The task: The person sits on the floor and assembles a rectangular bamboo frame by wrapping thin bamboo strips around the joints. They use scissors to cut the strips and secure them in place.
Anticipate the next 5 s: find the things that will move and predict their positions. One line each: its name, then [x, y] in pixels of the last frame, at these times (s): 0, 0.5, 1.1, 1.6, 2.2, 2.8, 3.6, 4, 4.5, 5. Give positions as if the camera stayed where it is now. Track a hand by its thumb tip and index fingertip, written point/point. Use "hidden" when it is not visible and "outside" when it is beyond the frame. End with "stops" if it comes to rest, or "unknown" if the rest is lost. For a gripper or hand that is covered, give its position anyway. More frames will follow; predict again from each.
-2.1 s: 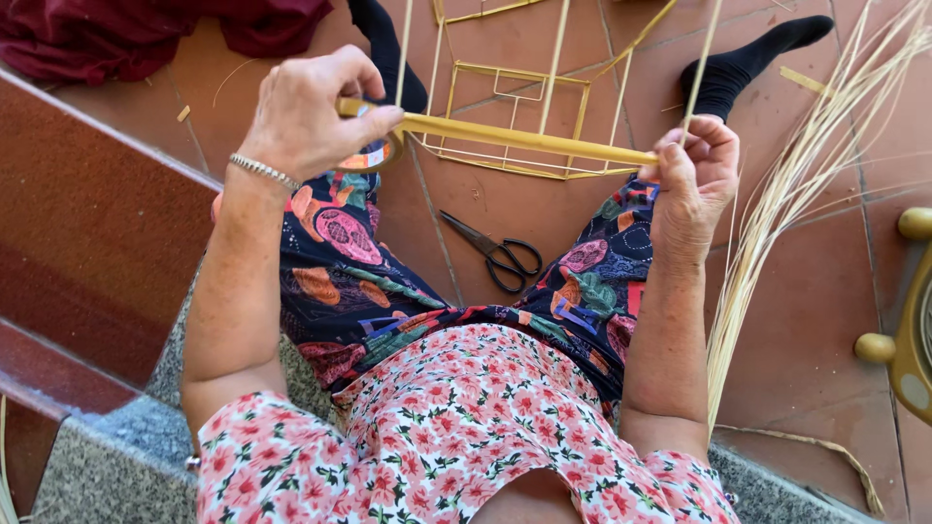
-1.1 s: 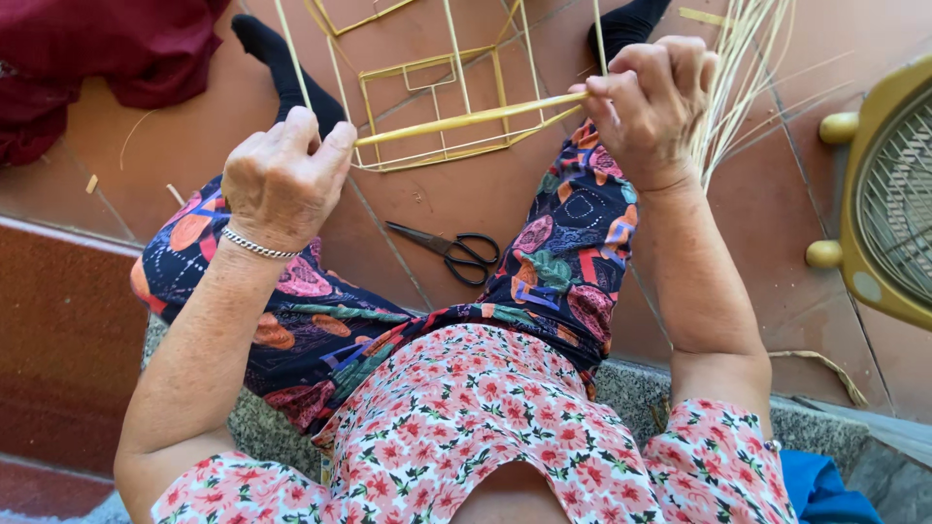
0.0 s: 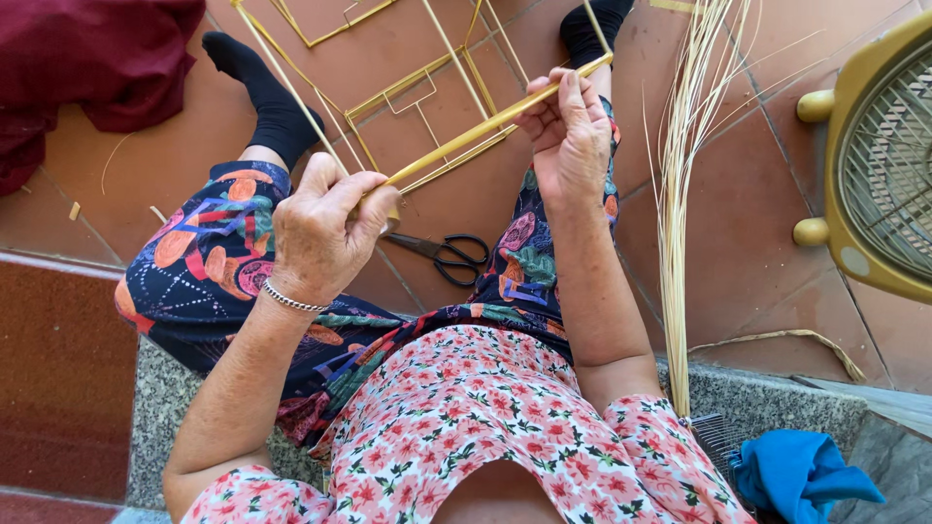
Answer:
rectangular bamboo frame: [415, 73] [416, 83] [431, 51] [443, 53] [447, 95] [424, 94] [427, 65] [427, 73] [403, 92] [403, 107]
roll of yellow tape: [389, 218] [398, 229] [397, 219] [415, 208] [399, 208] [339, 229] [368, 218] [392, 145] [510, 136] [437, 162]
left hand: [388, 195]/[377, 182] [395, 197]/[388, 193] [396, 188]/[390, 183] [411, 185]/[405, 183] [417, 207]/[389, 167] [361, 236]/[345, 225] [382, 214]/[372, 216] [358, 188]/[371, 170] [484, 138]/[498, 142] [434, 149]/[429, 169]
right hand: [570, 80]/[556, 74] [536, 108]/[541, 82] [480, 148]/[455, 125] [484, 143]/[446, 140] [431, 165]/[395, 168] [418, 161]/[391, 177] [364, 185]/[370, 180] [468, 45]/[470, 51] [582, 88]/[575, 87] [569, 115]/[567, 114]

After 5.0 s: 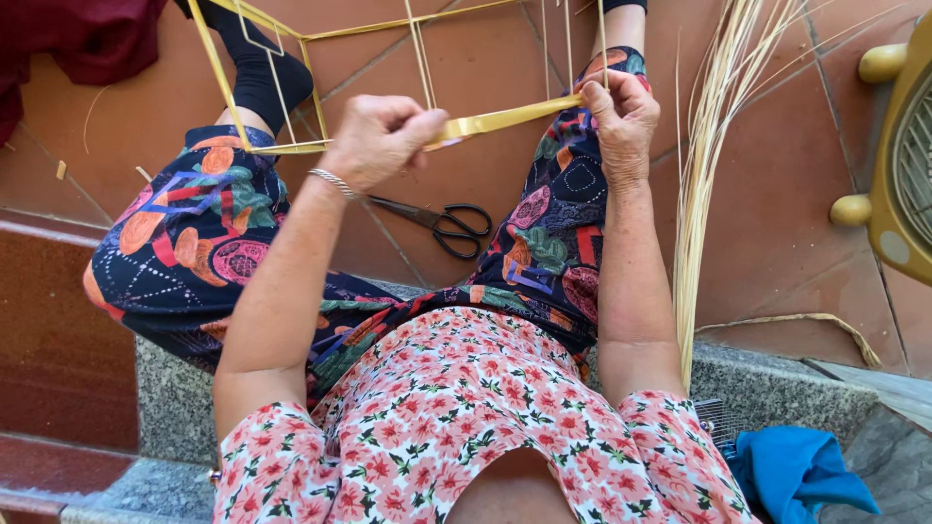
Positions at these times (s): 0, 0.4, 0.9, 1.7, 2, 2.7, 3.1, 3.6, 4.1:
rectangular bamboo frame: [408, 65] [433, 62] [441, 56] [430, 65] [432, 66] [430, 48] [422, 57] [411, 73] [404, 78]
roll of yellow tape: [441, 134] [286, 152] [238, 151] [189, 161] [194, 154] [263, 175] [272, 179] [278, 177] [285, 187]
left hand: [439, 119]/[432, 140] [254, 135]/[260, 147] [267, 134]/[226, 124] [303, 139]/[280, 136] [301, 141]/[280, 145] [361, 150]/[352, 143] [368, 154]/[358, 155] [367, 148]/[361, 150] [365, 152]/[354, 162]
right hand: [592, 84]/[590, 82] [608, 76]/[607, 73] [612, 70]/[616, 66] [477, 121]/[474, 101] [512, 101]/[517, 95] [621, 23]/outside [484, 89]/[496, 81] [443, 202]/[449, 193] [452, 217]/[456, 215]

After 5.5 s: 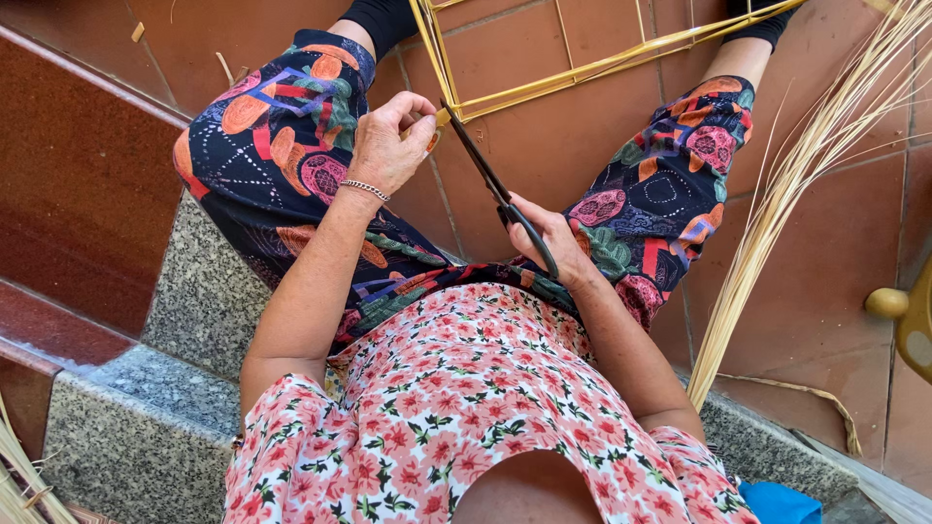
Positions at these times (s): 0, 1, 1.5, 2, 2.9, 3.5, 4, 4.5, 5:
rectangular bamboo frame: [568, 44] [568, 44] [568, 44] [585, 12] [611, 60] outside [588, 35] stops
roll of yellow tape: [434, 131] [453, 150] [442, 149] [409, 106] [413, 66] [416, 34] [478, 107] [487, 119] [441, 102]
black scissors: [502, 196] [481, 193] [501, 196] stops
left hand: [431, 117]/[430, 114] [450, 136]/[446, 133] [452, 114]/[447, 112] [420, 51]/[417, 51] unknown
right hand: [510, 228]/[500, 196] [489, 219]/[493, 184] [603, 118]/[604, 120] [803, 22]/[811, 6] [595, 212]/[610, 216] [539, 95]/[557, 102] [545, 180]/[555, 173] [529, 102]/[534, 97] [611, 42]/[619, 43]

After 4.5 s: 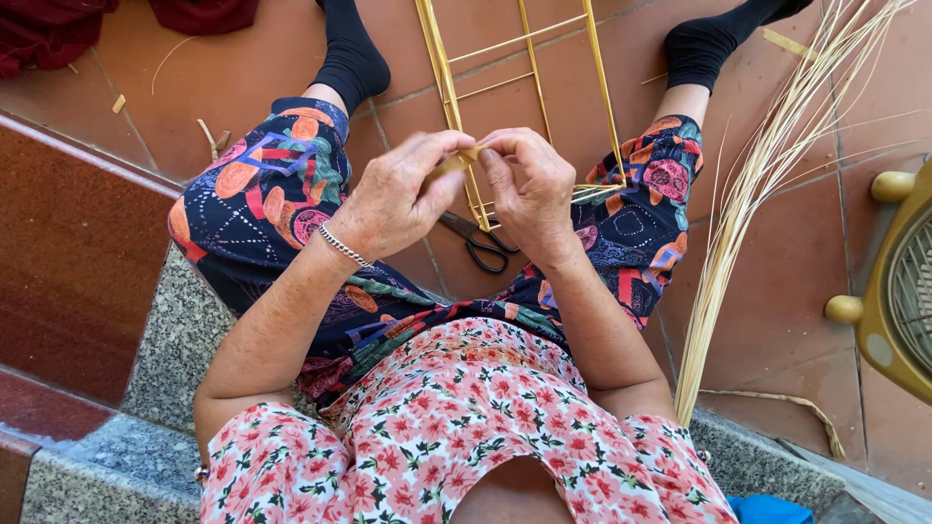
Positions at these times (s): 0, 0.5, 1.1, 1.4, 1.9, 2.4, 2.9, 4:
rectangular bamboo frame: [524, 95] [524, 95] [540, 95] [542, 97] stops
roll of yellow tape: [449, 166] [409, 155] [416, 118] [419, 117] [405, 115] [391, 112] [375, 109] [446, 89]
left hand: [456, 181]/[463, 142] [396, 158]/[404, 141] [462, 82]/[407, 69] [462, 83]/[411, 70] [459, 83]/[418, 85] [476, 89]/[467, 85] [475, 91]/[460, 87] [465, 98]/[453, 38]
right hand: [484, 149]/[488, 146] [550, 97]/[556, 98] [613, 29]/[616, 32] [612, 31]/[611, 32] [610, 34]/[612, 39] [609, 37]/[613, 42] [605, 36]/[623, 35] [604, 41]/[607, 22]

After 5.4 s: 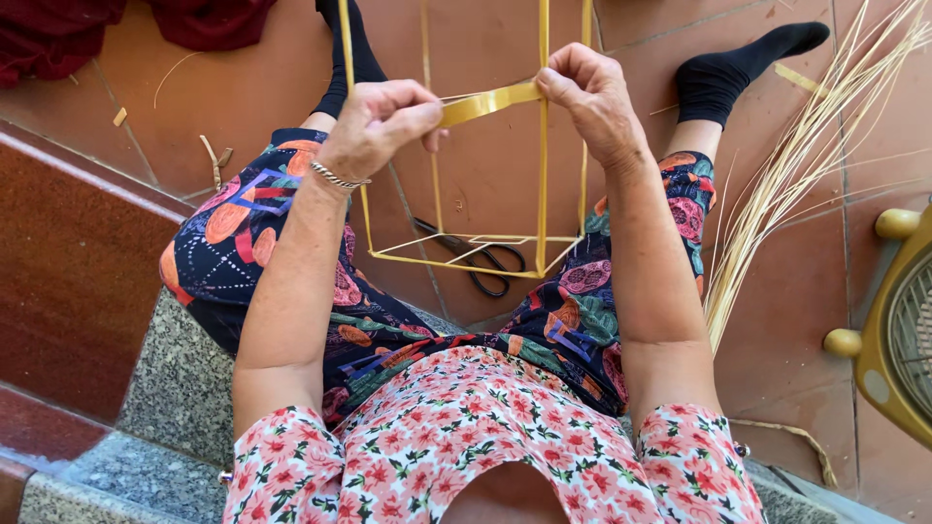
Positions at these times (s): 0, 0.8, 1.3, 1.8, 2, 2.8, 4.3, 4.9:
rectangular bamboo frame: [466, 131] [496, 131] [502, 130] [500, 129] [497, 130] [500, 127] [532, 119] [529, 104]
roll of yellow tape: [437, 116] [540, 111] [375, 116] [310, 107] [319, 103] [331, 124] [417, 130] [405, 139]
left hand: [427, 111]/[440, 119] [549, 103]/[536, 107] [406, 90]/[379, 91] [408, 97]/[365, 75] [407, 99]/[396, 82] [411, 99]/[403, 98] [407, 132]/[411, 129] [401, 123]/[391, 149]
right hand: [542, 75]/[544, 83] [597, 111]/[599, 108] [598, 109]/[601, 107] [601, 104]/[610, 96] [593, 111]/[607, 93] [598, 109]/[602, 116] [443, 126]/[442, 112] [431, 122]/[449, 114]

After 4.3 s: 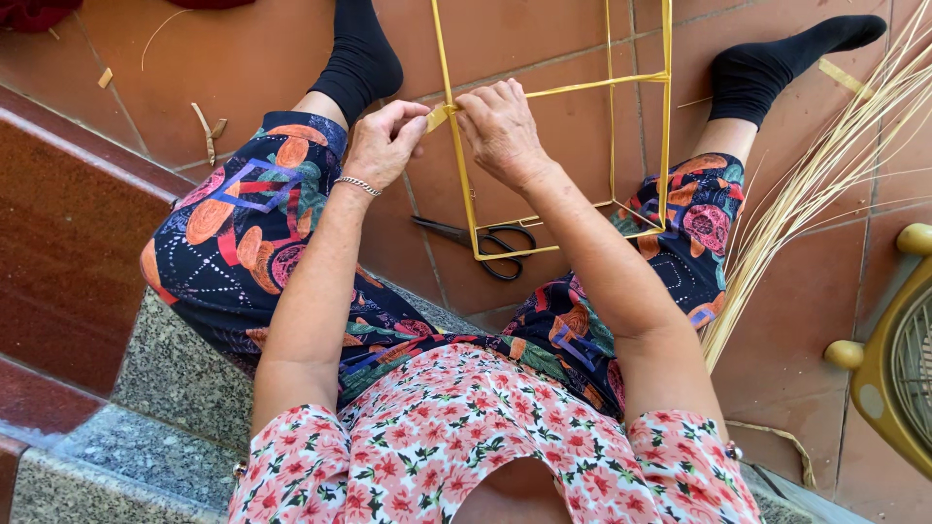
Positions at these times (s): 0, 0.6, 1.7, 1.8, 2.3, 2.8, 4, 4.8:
rectangular bamboo frame: [553, 116] [553, 101] [545, 134] [553, 139] [551, 138] [551, 133] hidden [579, 118]
roll of yellow tape: [433, 119] [419, 127] [488, 109] [455, 111] [418, 99] [387, 90] hidden [455, 105]
black scissors: [476, 242] [476, 242] [476, 242] [476, 242] [476, 242] [476, 242] [479, 242] [501, 283]
left hand: [423, 120]/[426, 117] [416, 111]/[403, 136] [513, 85]/[487, 89] [490, 91]/[460, 88] [480, 94]/[445, 69] [483, 93]/[476, 87] unknown
right hand: [461, 117]/[461, 103] [449, 112]/[469, 106] [629, 100]/[630, 97] [631, 101]/[632, 95] [633, 104]/[654, 83] [622, 105]/[634, 101] [488, 258]/[489, 247] [498, 309]/[501, 274]

